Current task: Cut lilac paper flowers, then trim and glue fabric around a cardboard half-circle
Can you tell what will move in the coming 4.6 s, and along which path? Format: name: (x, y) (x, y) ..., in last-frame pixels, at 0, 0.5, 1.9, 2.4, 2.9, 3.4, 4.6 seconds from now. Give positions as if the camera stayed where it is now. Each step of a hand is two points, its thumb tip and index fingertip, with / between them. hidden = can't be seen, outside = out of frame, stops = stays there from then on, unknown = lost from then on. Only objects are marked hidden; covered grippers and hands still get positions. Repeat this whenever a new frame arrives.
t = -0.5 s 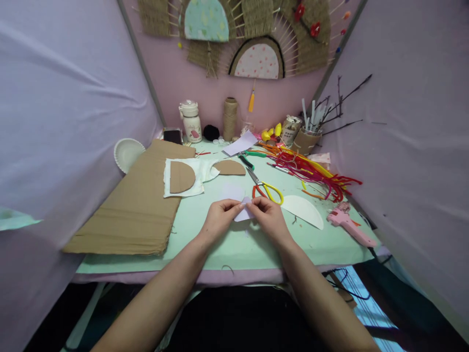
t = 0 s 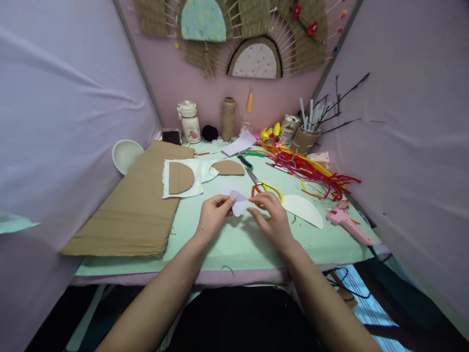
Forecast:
left hand: (237, 198)/(237, 203) (236, 197)/(235, 202) (241, 201)/(234, 202) (237, 199)/(230, 198) (237, 200)/(229, 200) (238, 200)/(229, 200) (237, 201)/(231, 191)
right hand: (249, 207)/(247, 201) (241, 213)/(238, 210) (242, 202)/(243, 205) (239, 202)/(246, 210) (238, 200)/(245, 211) (241, 200)/(244, 207) (242, 202)/(242, 207)

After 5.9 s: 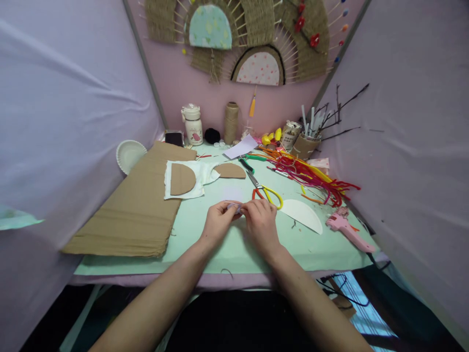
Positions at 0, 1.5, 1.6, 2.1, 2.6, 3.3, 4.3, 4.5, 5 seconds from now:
small folded lilac paper: (237, 207) (240, 209) (240, 208) (244, 209) (245, 212) (248, 218) (240, 208) stops
left hand: (240, 204)/(242, 205) (245, 207)/(247, 207) (245, 207)/(246, 203) (245, 212)/(246, 197) (251, 218)/(249, 198) (246, 211)/(251, 210) (244, 204)/(239, 202) stops
right hand: (243, 208)/(241, 210) (247, 206)/(247, 207) (247, 206)/(246, 206) (250, 207)/(249, 211) (253, 211)/(255, 216) (257, 212)/(252, 217) (341, 220)/(343, 217) (348, 231)/(356, 221) (349, 232)/(338, 221)

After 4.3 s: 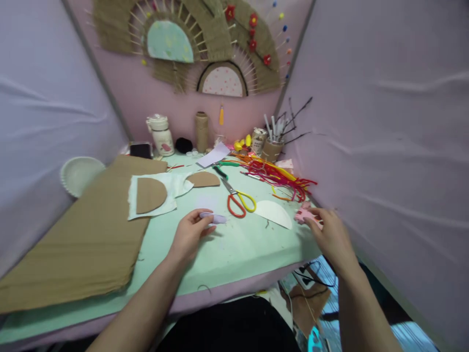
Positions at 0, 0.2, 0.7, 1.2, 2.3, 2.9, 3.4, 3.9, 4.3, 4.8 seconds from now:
pink hot glue gun: (311, 219) (315, 222) (311, 218) (247, 234) (242, 233) (241, 234) (240, 235) (240, 237) (282, 216) (294, 221)
right hand: (305, 216)/(307, 212) (313, 224)/(319, 214) (311, 226)/(303, 217) (248, 248)/(242, 244) (244, 246)/(238, 238) (241, 247)/(237, 236) (241, 247)/(236, 237) (242, 248)/(236, 239) (278, 227)/(278, 218) unknown

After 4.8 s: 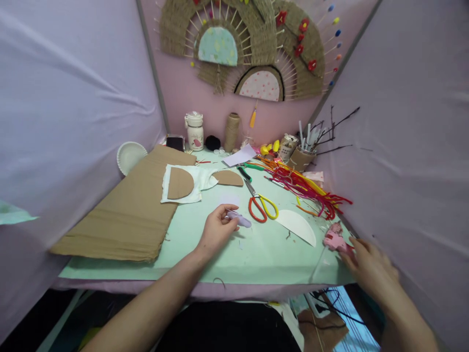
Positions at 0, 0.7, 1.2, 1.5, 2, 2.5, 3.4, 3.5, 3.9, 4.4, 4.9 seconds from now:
small folded lilac paper: (239, 218) (247, 229) (245, 229) (245, 230) (245, 228) (243, 229) (245, 227) (245, 227) (245, 228) (244, 228) (248, 231)
pink hot glue gun: (325, 235) (345, 247) stops
left hand: (240, 219)/(239, 209) (250, 231)/(250, 219) (251, 232)/(248, 219) (249, 231)/(248, 220) (247, 231)/(251, 220) (248, 233)/(253, 221) (250, 229)/(245, 217) stops

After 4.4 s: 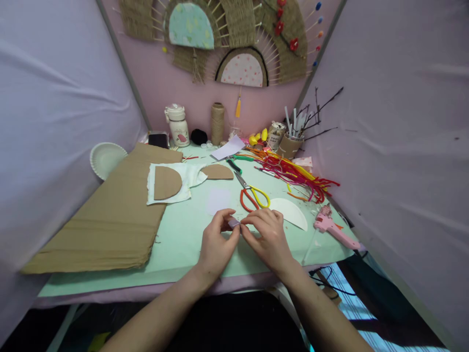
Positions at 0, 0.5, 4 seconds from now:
pink hot glue gun: (333, 230) (333, 230) (270, 243)
left hand: (237, 226)/(235, 212) (237, 224)/(234, 212) (230, 218)/(227, 207)
right hand: (243, 224)/(241, 225) (269, 216)/(263, 216) (268, 252)/(260, 239)

